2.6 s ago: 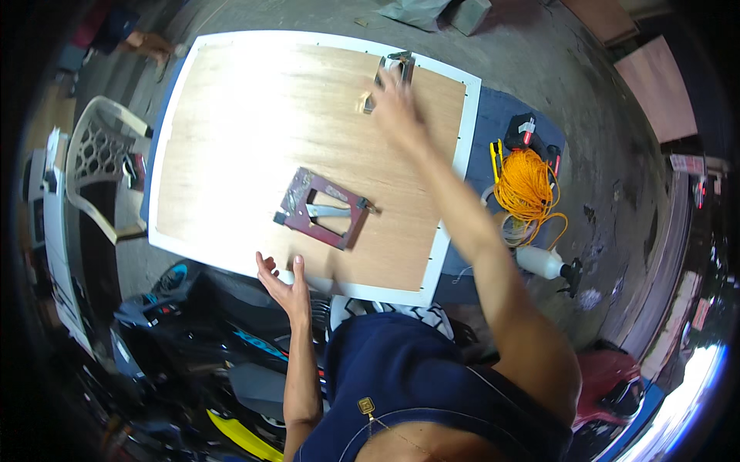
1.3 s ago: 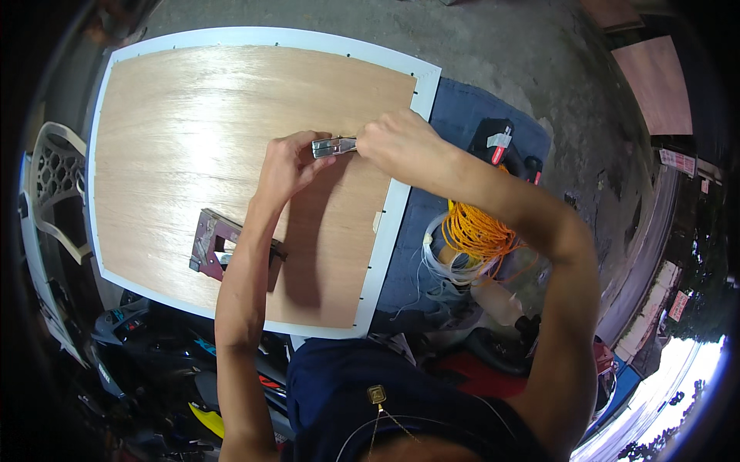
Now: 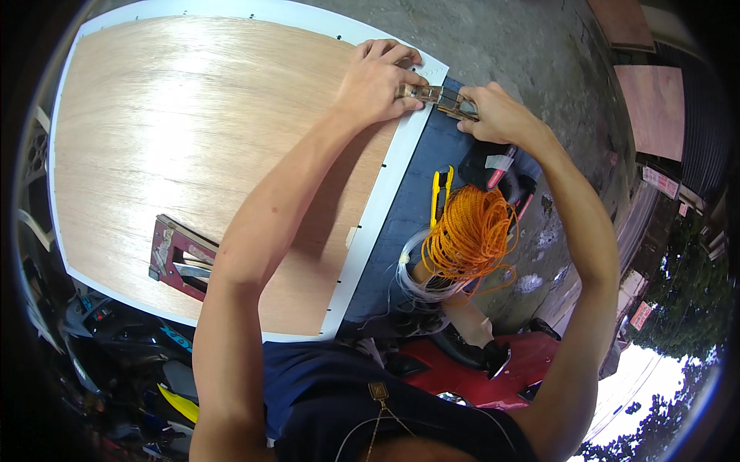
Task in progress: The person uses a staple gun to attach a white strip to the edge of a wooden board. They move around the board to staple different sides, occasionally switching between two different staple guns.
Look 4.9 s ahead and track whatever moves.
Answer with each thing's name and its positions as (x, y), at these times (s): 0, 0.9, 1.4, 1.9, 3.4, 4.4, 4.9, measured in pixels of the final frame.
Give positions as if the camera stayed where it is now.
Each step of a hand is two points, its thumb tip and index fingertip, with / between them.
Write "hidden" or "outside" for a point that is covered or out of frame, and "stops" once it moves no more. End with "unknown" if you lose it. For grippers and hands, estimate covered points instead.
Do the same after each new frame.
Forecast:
silver metal staple gun: (442, 99) (414, 180) (411, 178) (416, 186) (370, 304) (366, 285) (356, 317)
left hand: (418, 105)/(423, 84) (389, 181)/(402, 158) (390, 178)/(396, 163) (389, 192)/(395, 169) (349, 303)/(354, 284) (344, 291)/(349, 278) (337, 321)/(342, 307)
right hand: (464, 127)/(464, 104) (428, 211)/(448, 192) (430, 206)/(445, 187) (431, 206)/(444, 189) (386, 320)/(398, 299) (381, 299)/(389, 284) (369, 333)/(379, 316)

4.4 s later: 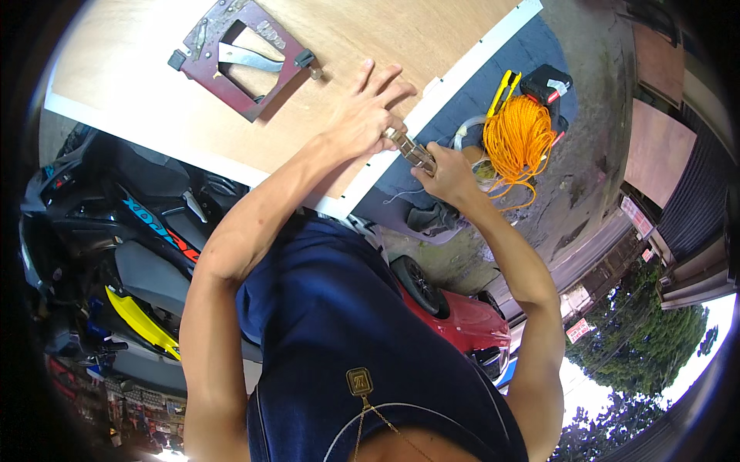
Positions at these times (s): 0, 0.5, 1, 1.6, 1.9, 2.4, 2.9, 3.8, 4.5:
dark red staple gun: (244, 55) (244, 55) (244, 55) (244, 55) (244, 55) (244, 55) (233, 48) (272, 101) (318, 237)
silver metal staple gun: (412, 151) (389, 186) (384, 181) (360, 215) (361, 212) (399, 115) (390, 41) (390, 41) hidden
left hand: (390, 149)/(403, 134) (365, 187)/(380, 169) (363, 182)/(377, 165) (340, 213)/(351, 196) (341, 211)/(349, 196) (245, 174)/(203, 165) (216, 135)/(206, 146) (218, 118)/(219, 119) (225, 122)/(217, 114)
right hand: (417, 175)/(430, 161) (394, 211)/(408, 194) (394, 199)/(405, 183) (369, 232)/(382, 213) (369, 226)/(381, 210) (376, 144)/(409, 133) (229, 87)/(254, 37) (267, 126)/(275, 127) (304, 252)/(314, 239)

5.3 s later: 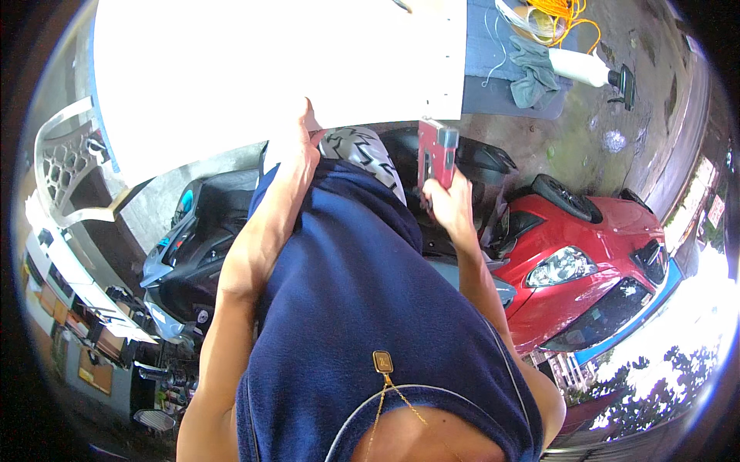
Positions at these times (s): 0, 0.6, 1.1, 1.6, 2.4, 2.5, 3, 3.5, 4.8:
dark red staple gun: (437, 158) (399, 147) (402, 154) (355, 153) (391, 151) (394, 150) (419, 107) (415, 105) (440, 140)
left hand: (308, 96)/(295, 100) (317, 97)/(307, 100) (317, 96)/(308, 97) (299, 98)/(312, 113) (294, 102)/(302, 107) (292, 101)/(299, 105) (324, 130)/(347, 153) (338, 126)/(335, 132) (366, 140)/(358, 147)
right hand: (429, 182)/(433, 172) (389, 164)/(396, 153) (380, 179)/(390, 170) (330, 179)/(341, 166) (370, 176)/(369, 162) (380, 170)/(376, 149) (429, 123)/(407, 90) (421, 119)/(404, 87) (449, 157)/(440, 124)

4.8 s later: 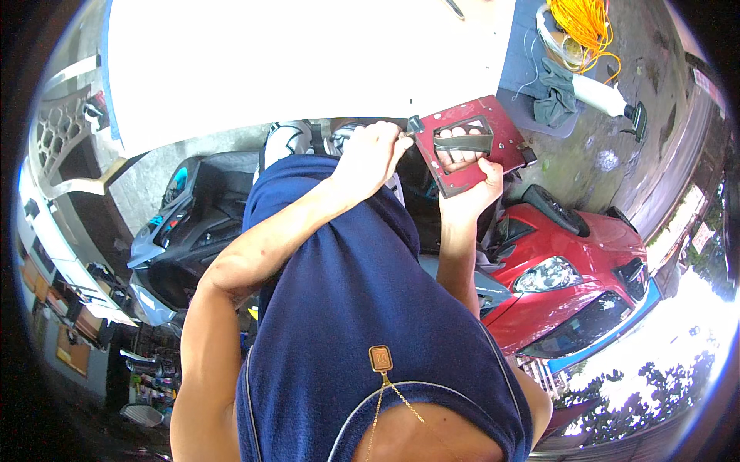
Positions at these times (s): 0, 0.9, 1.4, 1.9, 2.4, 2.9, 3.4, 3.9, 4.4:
dark red staple gun: (469, 144) (463, 139) (426, 137) (399, 145) (396, 142) (394, 135) (397, 124) (396, 122) (396, 116)
plywood board with white edging: (301, 52) (301, 52) (301, 52) (300, 61) (300, 28) outside outside (303, 25) (303, 25)
left hand: (408, 136)/(394, 142) (338, 112)/(339, 121) (326, 96)/(326, 99) (325, 90)/(325, 94) (325, 95)/(325, 97) (328, 75)/(327, 88) (317, 67)/(314, 80) (316, 58)/(313, 72) (320, 57)/(314, 81)
right hand: (485, 163)/(477, 130) (469, 154)/(466, 126) (414, 165)/(415, 150) (386, 177)/(391, 163) (386, 174)/(385, 154) (386, 163)/(386, 149) (389, 156)/(391, 141) (387, 154)/(390, 140) (388, 145)/(391, 134)

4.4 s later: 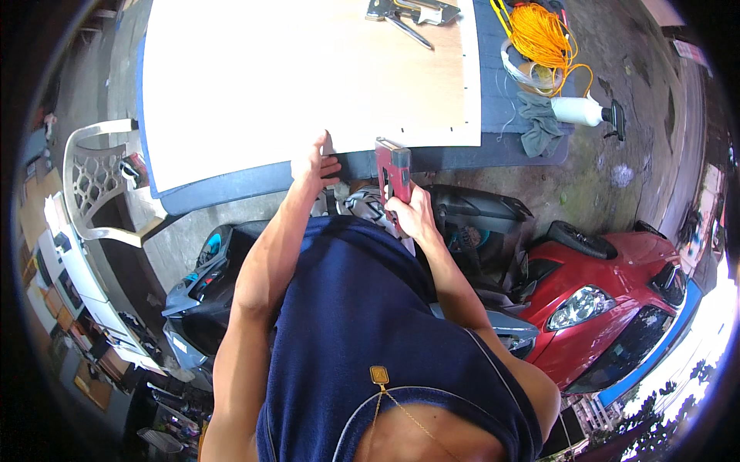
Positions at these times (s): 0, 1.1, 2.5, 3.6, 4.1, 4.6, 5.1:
dark red staple gun: (393, 176) (376, 167) (362, 143) (299, 177) (289, 148) (258, 187) (255, 184)
left hand: (325, 133)/(325, 154) (332, 138)/(332, 150) (291, 143)/(293, 154) (283, 151)/(284, 158) (230, 159)/(238, 171) stops
right hand: (389, 202)/(392, 192) (370, 188)/(377, 185) (356, 164)/(365, 159) (294, 205)/(304, 200) (284, 171)/(292, 169) (251, 211)/(261, 202) (250, 209)/(260, 207)

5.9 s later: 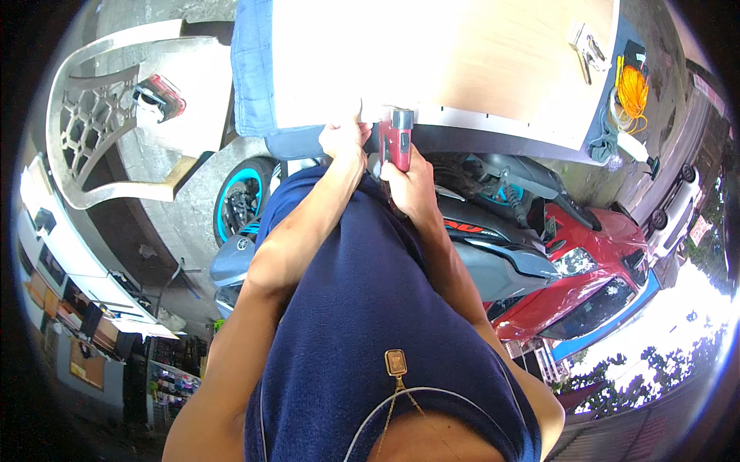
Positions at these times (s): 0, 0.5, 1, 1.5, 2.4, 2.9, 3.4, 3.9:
dark red staple gun: (395, 142) (369, 151) (334, 146) (364, 150) (480, 20) stops
silver metal staple gun: (590, 51) (590, 51) (590, 51) (590, 51) (581, 42) (583, 62) (584, 150) (563, 154)
left hand: (352, 102)/(350, 118) (336, 105)/(335, 122) (309, 104)/(308, 124) (302, 105)/(304, 124) (531, 115)/(544, 105) stops
right hand: (386, 167)/(391, 161) (364, 186)/(370, 170) (324, 173)/(336, 162) (354, 184)/(367, 164) (572, 55)/(585, 43) (573, 74)/(569, 72) (571, 157)/(570, 150) (553, 160)/(549, 165)

